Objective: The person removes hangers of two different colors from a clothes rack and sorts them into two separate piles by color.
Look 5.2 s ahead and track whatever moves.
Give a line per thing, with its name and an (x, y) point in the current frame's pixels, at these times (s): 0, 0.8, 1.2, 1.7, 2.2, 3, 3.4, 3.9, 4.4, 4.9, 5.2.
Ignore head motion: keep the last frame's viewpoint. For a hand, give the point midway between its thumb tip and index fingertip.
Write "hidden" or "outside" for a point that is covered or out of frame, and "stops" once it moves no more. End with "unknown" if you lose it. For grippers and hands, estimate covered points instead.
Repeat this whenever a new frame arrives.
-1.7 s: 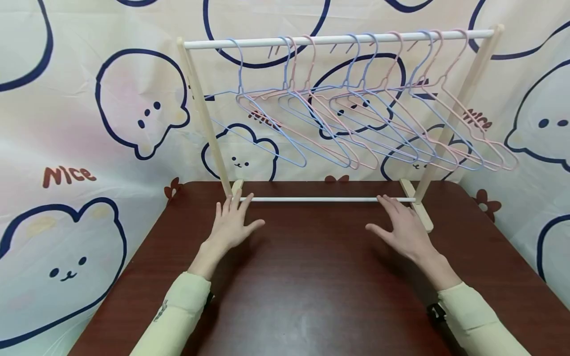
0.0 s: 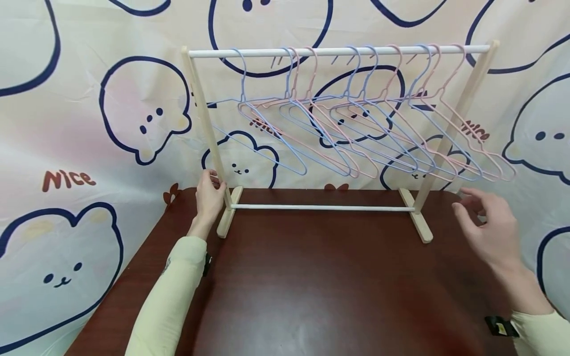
pink wire hanger: (443, 120) (443, 120) (443, 120) (443, 120) (439, 119) (463, 113) (483, 119) (484, 139) (472, 164) (456, 188) (450, 196)
right hand: (454, 197) (500, 175) (507, 169) (497, 171) (486, 164) (505, 166) (512, 179) (510, 200) (504, 220) (495, 237) (491, 247)

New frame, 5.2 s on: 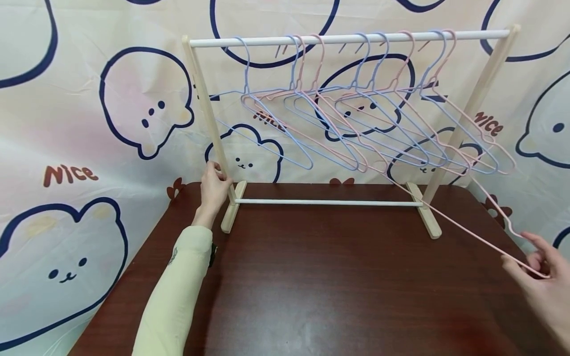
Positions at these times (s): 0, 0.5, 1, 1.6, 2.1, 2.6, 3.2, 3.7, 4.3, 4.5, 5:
pink wire hanger: (463, 192) (459, 207) (421, 224) (392, 238) (384, 239) (381, 242) (385, 246) stops
right hand: (505, 245) (506, 262) (479, 268) (454, 270) (447, 265) (441, 276) (448, 274) (473, 227) (500, 199) (506, 191) (503, 175)

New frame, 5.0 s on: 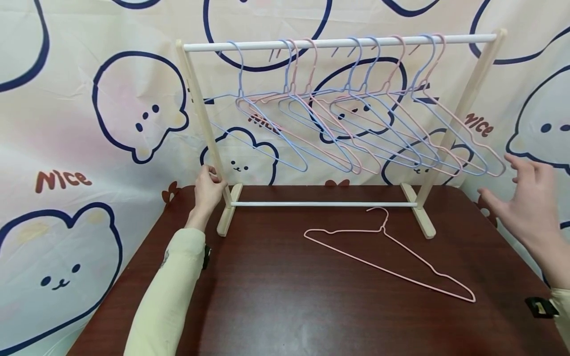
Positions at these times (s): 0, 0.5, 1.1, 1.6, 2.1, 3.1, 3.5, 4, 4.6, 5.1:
pink wire hanger: (426, 112) (426, 112) (423, 112) (426, 110) (448, 107) (469, 128) (453, 151) (433, 184) (408, 210) (394, 224)
right hand: (493, 175) (476, 161) (471, 157) (478, 158) (495, 160) (518, 192) (510, 210) (496, 228) (474, 257) (464, 269)

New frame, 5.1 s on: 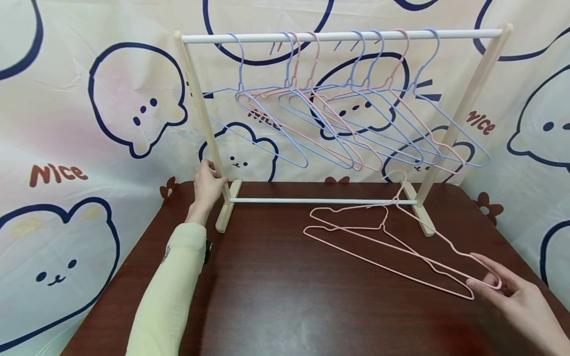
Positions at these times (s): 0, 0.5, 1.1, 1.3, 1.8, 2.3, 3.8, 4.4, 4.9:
pink wire hanger: (395, 222) (391, 233) (386, 243) (386, 244) stops
right hand: (464, 267) (459, 272) (453, 278) (450, 278) (438, 273) (451, 240) (464, 165) (459, 151) (448, 157)

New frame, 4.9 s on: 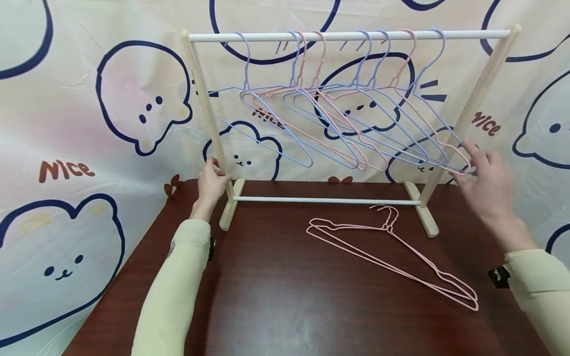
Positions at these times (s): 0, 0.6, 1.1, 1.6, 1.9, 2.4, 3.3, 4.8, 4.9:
blue wire hanger: (416, 113) (421, 111) (439, 102) (451, 114) (458, 118) (455, 139) (417, 182) (311, 226) (303, 232)
right hand: (453, 158) (460, 158) (479, 154) (489, 174) (496, 179) (494, 198) (469, 227) (371, 247) (364, 250)

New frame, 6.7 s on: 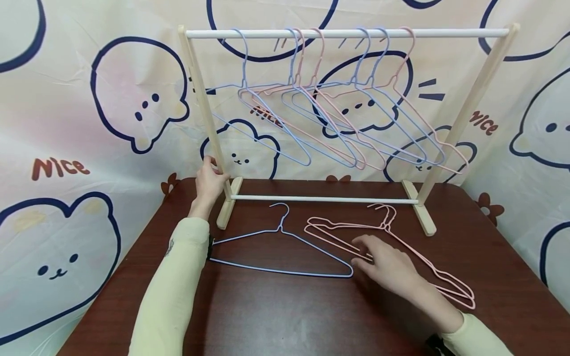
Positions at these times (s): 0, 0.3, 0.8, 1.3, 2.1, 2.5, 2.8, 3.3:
pink wire hanger: (396, 108) (396, 108) (396, 108) (396, 108) (396, 108) (394, 108) (395, 107) (410, 102)
right hand: (347, 252) (365, 233) (403, 205) (428, 182) (437, 162) (436, 157) (444, 156) (458, 157)

